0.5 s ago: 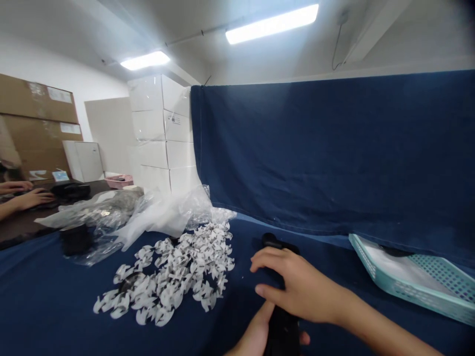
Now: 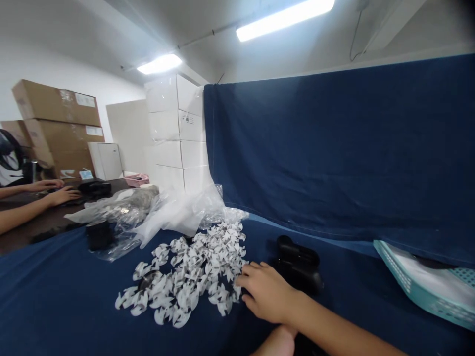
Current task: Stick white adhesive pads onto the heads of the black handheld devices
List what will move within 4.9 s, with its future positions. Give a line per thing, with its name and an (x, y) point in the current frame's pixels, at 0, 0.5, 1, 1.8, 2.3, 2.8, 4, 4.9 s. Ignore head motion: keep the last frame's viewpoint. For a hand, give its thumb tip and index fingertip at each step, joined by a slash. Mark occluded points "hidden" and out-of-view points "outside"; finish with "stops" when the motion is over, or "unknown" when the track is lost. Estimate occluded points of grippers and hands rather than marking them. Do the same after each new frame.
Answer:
black handheld device: (306, 350) outside outside (331, 353) (356, 332) (363, 337) (372, 349) (370, 346)
white adhesive pad: hidden hidden hidden (411, 338) (399, 305) (377, 301) stops
right hand: (243, 298)/(240, 294) (248, 293)/(244, 292) (245, 288)/(246, 292) (419, 339)/outside (406, 305)/(419, 322) (386, 299)/(394, 314) (390, 308)/(392, 318) (393, 311)/(380, 299)

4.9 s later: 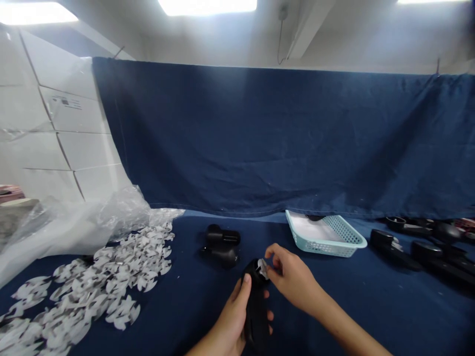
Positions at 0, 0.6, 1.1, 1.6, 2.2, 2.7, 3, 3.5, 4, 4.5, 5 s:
right hand: (273, 269)/(266, 263) (270, 269)/(262, 270) (270, 267)/(261, 271) (268, 267)/(266, 274) (268, 265)/(263, 270) (267, 265)/(261, 267) (268, 264)/(261, 268) (269, 271)/(256, 269) (268, 268)/(260, 271) (268, 265)/(265, 274) (266, 267)/(262, 268)

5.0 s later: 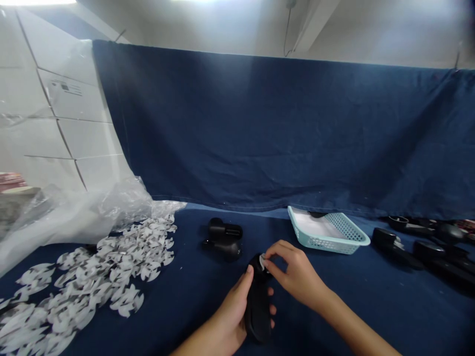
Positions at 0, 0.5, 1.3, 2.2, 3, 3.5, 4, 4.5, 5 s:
right hand: (270, 261)/(265, 262) (274, 263)/(261, 265) (271, 263)/(260, 262) (270, 263)/(261, 262) (270, 264)/(261, 262) (269, 264)/(264, 267) (268, 262)/(263, 265) (267, 261)/(264, 267) (269, 255)/(274, 273)

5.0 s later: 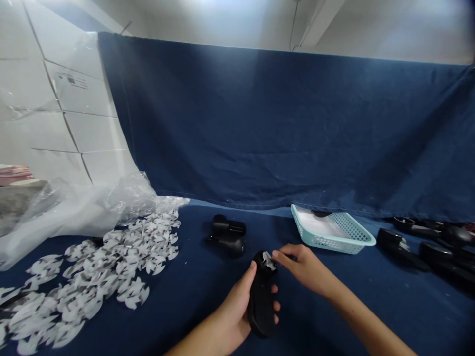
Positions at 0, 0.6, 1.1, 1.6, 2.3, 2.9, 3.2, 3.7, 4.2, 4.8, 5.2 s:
right hand: (274, 252)/(279, 270) (274, 257)/(283, 280) (273, 268)/(262, 266) (274, 265)/(269, 270) (273, 274)/(272, 286) (271, 279)/(260, 265) (269, 281)/(261, 255) (268, 272)/(261, 252) (272, 272)/(264, 254) (274, 270)/(276, 278) (274, 273)/(271, 279)

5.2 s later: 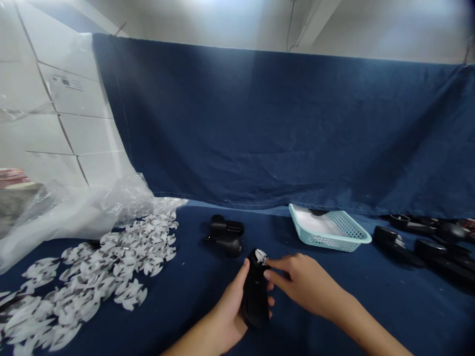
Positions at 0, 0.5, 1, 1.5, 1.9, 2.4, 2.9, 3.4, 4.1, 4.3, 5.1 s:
right hand: (270, 272)/(268, 278) (266, 279)/(257, 256) (267, 272)/(264, 255) (268, 273)/(265, 262) (267, 273)/(267, 270) (265, 282)/(263, 270) (263, 284)/(258, 261) (262, 277)/(261, 253) (264, 280)/(266, 270) (262, 288)/(262, 263) (263, 275)/(265, 256)

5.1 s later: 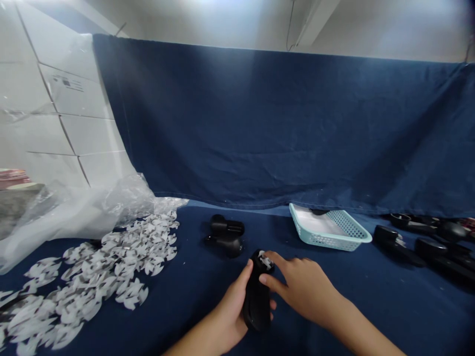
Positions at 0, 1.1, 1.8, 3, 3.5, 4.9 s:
right hand: (264, 274)/(265, 255) (270, 270)/(261, 258) (271, 270)/(270, 272) (270, 275)/(263, 269) (270, 270)/(262, 263) (270, 273)/(273, 282)

